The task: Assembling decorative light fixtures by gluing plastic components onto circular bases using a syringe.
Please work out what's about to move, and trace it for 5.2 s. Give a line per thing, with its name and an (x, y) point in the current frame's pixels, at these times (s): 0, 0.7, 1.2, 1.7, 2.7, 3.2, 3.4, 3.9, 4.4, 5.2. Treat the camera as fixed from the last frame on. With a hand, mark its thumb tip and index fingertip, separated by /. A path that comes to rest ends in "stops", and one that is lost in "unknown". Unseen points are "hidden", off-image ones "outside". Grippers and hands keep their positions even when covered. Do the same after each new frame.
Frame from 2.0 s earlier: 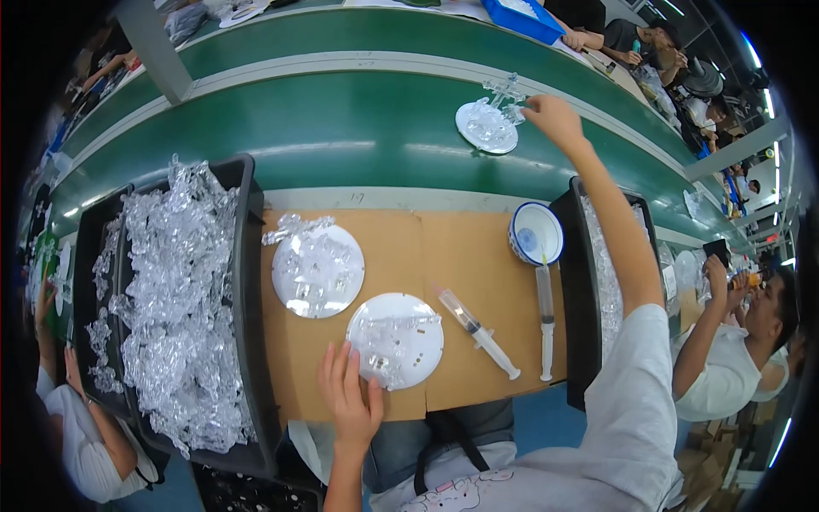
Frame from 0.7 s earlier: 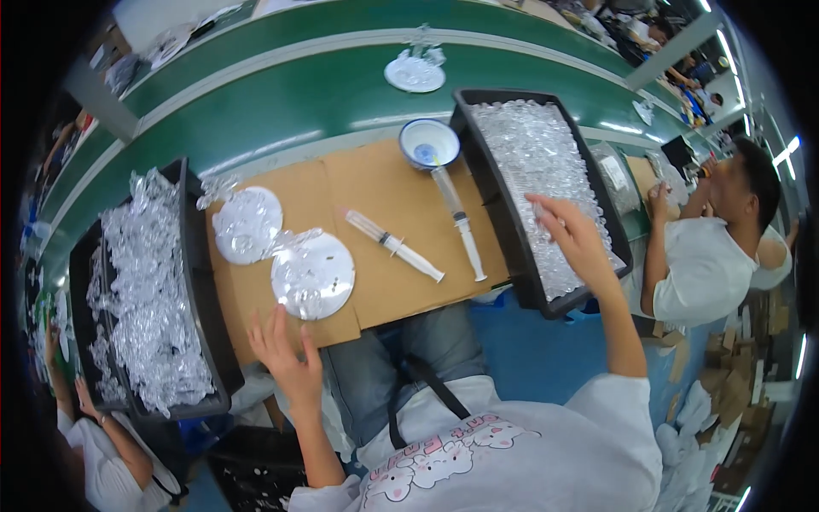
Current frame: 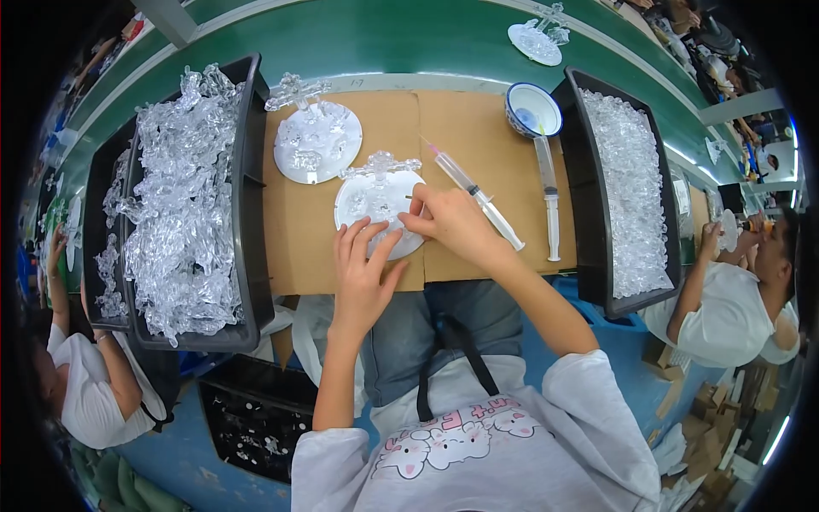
syringe with pink needle: (476, 195) (476, 195) (490, 222) (511, 270) (503, 291) (504, 289) (505, 290) (508, 296) (521, 310) (508, 310)
small clear plastic piece: (402, 225) (404, 227) (399, 227) (399, 236) (406, 232) (406, 232) (406, 232) (403, 236) (398, 247) (392, 247)
left hand: (398, 261)/(397, 230) (398, 258)/(403, 234) (387, 270)/(389, 239) (387, 279)/(388, 247) (392, 280)/(391, 248) unknown
right hand: (405, 218)/(420, 213) (424, 218)/(431, 204) (513, 247)/(507, 227) (539, 304)/(528, 284) (543, 318)/(524, 304) (546, 319)/(527, 302) (547, 319)/(528, 303) (550, 327)/(534, 312) (561, 342)/(550, 327) (553, 341)/(536, 332)

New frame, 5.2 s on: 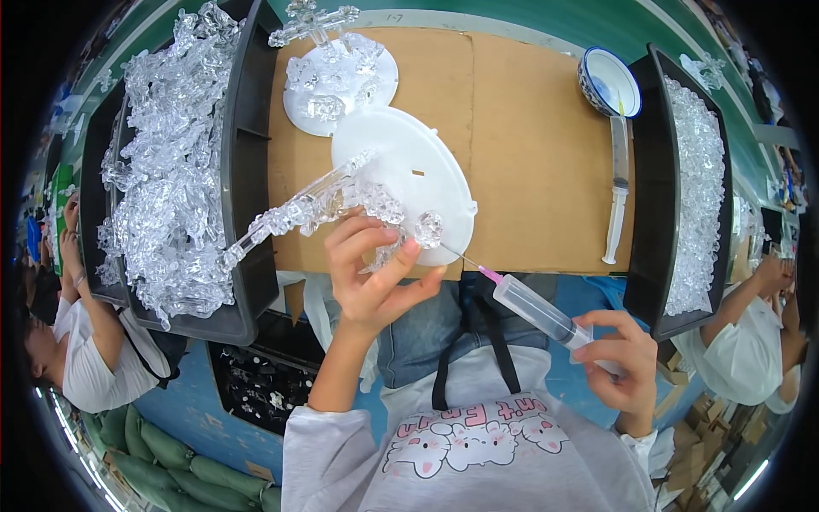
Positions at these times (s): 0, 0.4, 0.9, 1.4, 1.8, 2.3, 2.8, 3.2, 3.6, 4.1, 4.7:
syringe with pink needle: (554, 321) (556, 320) (555, 312) (539, 185) (493, 160) (481, 152) (479, 154) (477, 151) (477, 152) (477, 152) (492, 149)
small clear plastic piece: (427, 229) (432, 226) (438, 215) (438, 219) stops
left hand: (438, 266)/(423, 247) (438, 262)/(428, 247) (431, 258)/(427, 237) (424, 259)/(430, 233) (370, 253)/(369, 224) (349, 141)/(354, 104) (358, 138)/(362, 107) (359, 138)/(361, 108) (359, 138)/(360, 106) (355, 139)/(359, 105) (352, 143)/(350, 102)
right hand: (594, 362)/(581, 354) (594, 365)/(579, 356) (595, 355)/(582, 344) (557, 230)/(552, 205) (534, 199)/(512, 172) (532, 193)/(505, 169) (533, 193)/(505, 170) (527, 191)/(502, 168) (526, 190)/(502, 169) (529, 189)/(506, 170) (546, 196)/(524, 169)

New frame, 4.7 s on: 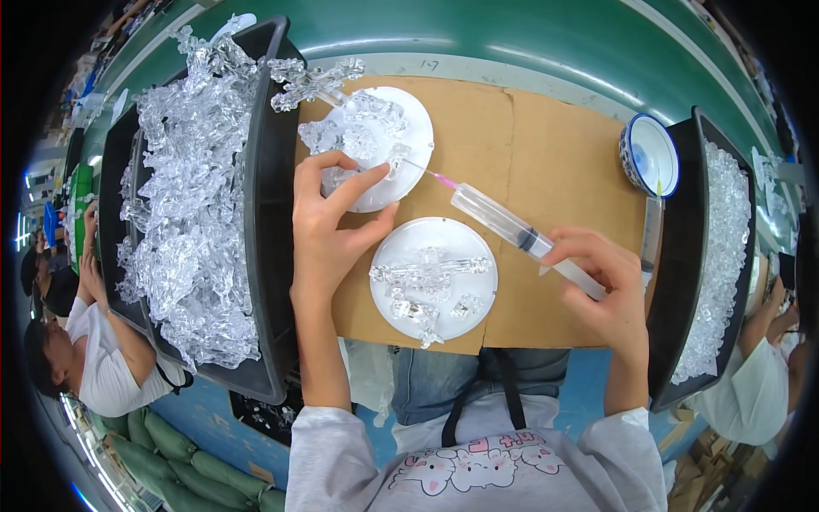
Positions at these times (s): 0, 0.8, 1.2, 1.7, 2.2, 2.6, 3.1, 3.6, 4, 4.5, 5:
white round base with clear cross: (234, 27) (234, 27) (234, 27) (234, 27) (234, 27) (234, 27) (234, 27) (234, 27) (234, 27) outside (522, 186)
syringe with pink needle: (525, 238) (517, 222) (511, 220) (511, 219) (514, 222) (523, 219) (570, 182) (571, 181) (595, 218) stops
left hand: (382, 209)/(381, 169) (375, 197)/(381, 168) (383, 148)/(403, 118) (368, 136)/(393, 113) (372, 136)/(394, 115) (369, 133)/(392, 113) (375, 142)/(402, 116) (350, 167)/(378, 132) (369, 321)/(384, 300) (364, 305)/(369, 279) (373, 357)/(383, 338)
right hand: (571, 287)/(554, 261) (562, 263)/(542, 238) (559, 263)/(538, 238) (557, 261)/(538, 238) (557, 261)/(539, 238) (565, 262)/(548, 237) (589, 233)/(585, 208) (590, 219)/(606, 171) outside outside (598, 126)/(596, 103)

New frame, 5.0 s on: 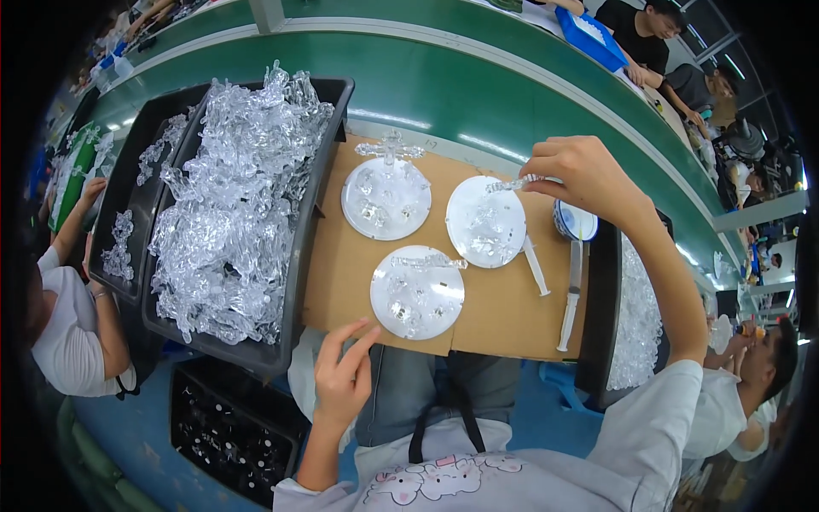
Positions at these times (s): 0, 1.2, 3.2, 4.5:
white round base with clear cross: (417, 292) (417, 292) (389, 310) (403, 305)
white round base with clear cross: (486, 221) (491, 250) stops
small clear plastic piece: (435, 314) (435, 314) (415, 331) hidden
left hand: (360, 354)/(375, 331) (252, 235)/(236, 225) (380, 330)/(369, 298) (387, 332)/(402, 299)
right hand: (534, 188)/(534, 175) (552, 212)/(547, 172) (433, 302)/(436, 285) (427, 306)/(440, 291)

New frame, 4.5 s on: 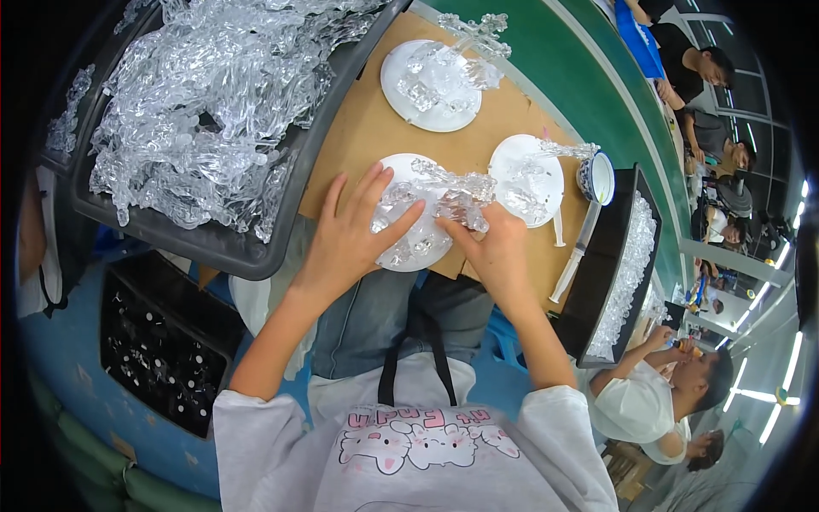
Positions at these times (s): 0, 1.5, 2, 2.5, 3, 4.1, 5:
white round base with clear cross: (409, 212) (412, 217) (404, 224) (419, 208) (449, 212) (452, 262) (447, 269)
syringe with pink needle: (558, 220) hidden (547, 206) (568, 197) (560, 304) (580, 343) (573, 339)
small clear plastic piece: hidden hidden hidden hidden (464, 237) (465, 296) (456, 301)
clear plastic figurine: (461, 211) (445, 216) (455, 215) (471, 194) (498, 196) (491, 240) (503, 244)
left hand: (383, 240)/(424, 203) (381, 245)/(419, 205) (376, 251)/(402, 207) (389, 239)/(416, 191) (422, 247)/(450, 194) (421, 280)/(440, 235) (411, 294)/(436, 245)
right hand: (445, 220)/(463, 206) (518, 234)/(521, 207) (542, 218)/(560, 188) (559, 226)/(578, 201) (572, 342)/(584, 316) (606, 376)/(606, 368) (600, 367)/(600, 360)

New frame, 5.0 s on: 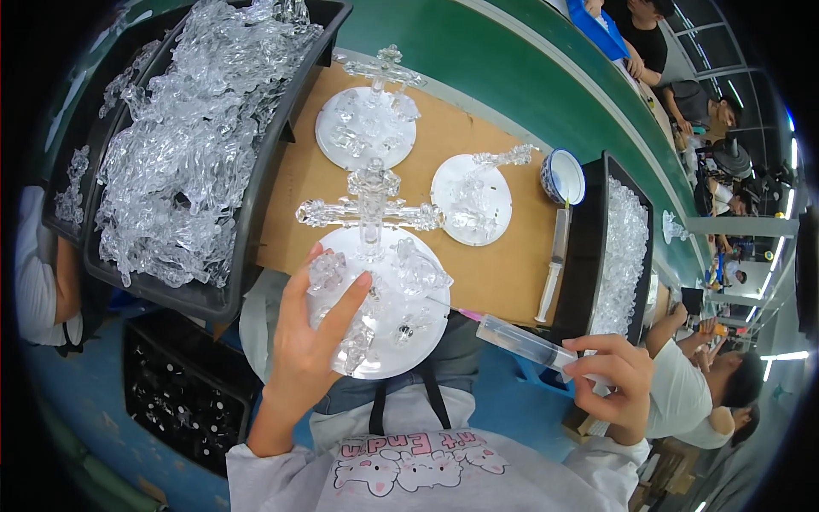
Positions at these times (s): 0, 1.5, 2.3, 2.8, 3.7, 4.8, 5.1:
white round base with clear cross: (377, 300) (606, 46) (481, 56) (594, 101) stops
white round base with clear cross: (366, 128) (366, 128) (366, 128) (367, 126) (475, 60) (517, 62) (517, 62)
white round base with clear cross: (471, 200) (471, 200) (471, 200) (471, 200) (471, 200) (471, 200) (427, 162)
syringe with pink needle: (543, 352) (617, 328) (624, 319) (587, 301) (507, 304) (524, 300) (500, 261)
clear plastic figurine: (420, 268) (662, 44) (509, 46) (631, 98) stops
left hand: (363, 327)/(366, 279) (450, 51)/outside (432, 75)/(451, 43) (343, 93)/(361, 73) (454, 32)/(465, 7) (497, 172)/(506, 152) (452, 116)/(441, 110)
right hand: (581, 377)/(574, 370) (600, 366)/(616, 352) (606, 357)/(622, 347) (568, 345)/(583, 331) (494, 342)/(506, 326) (505, 333)/(521, 317) (492, 289)/(502, 275)

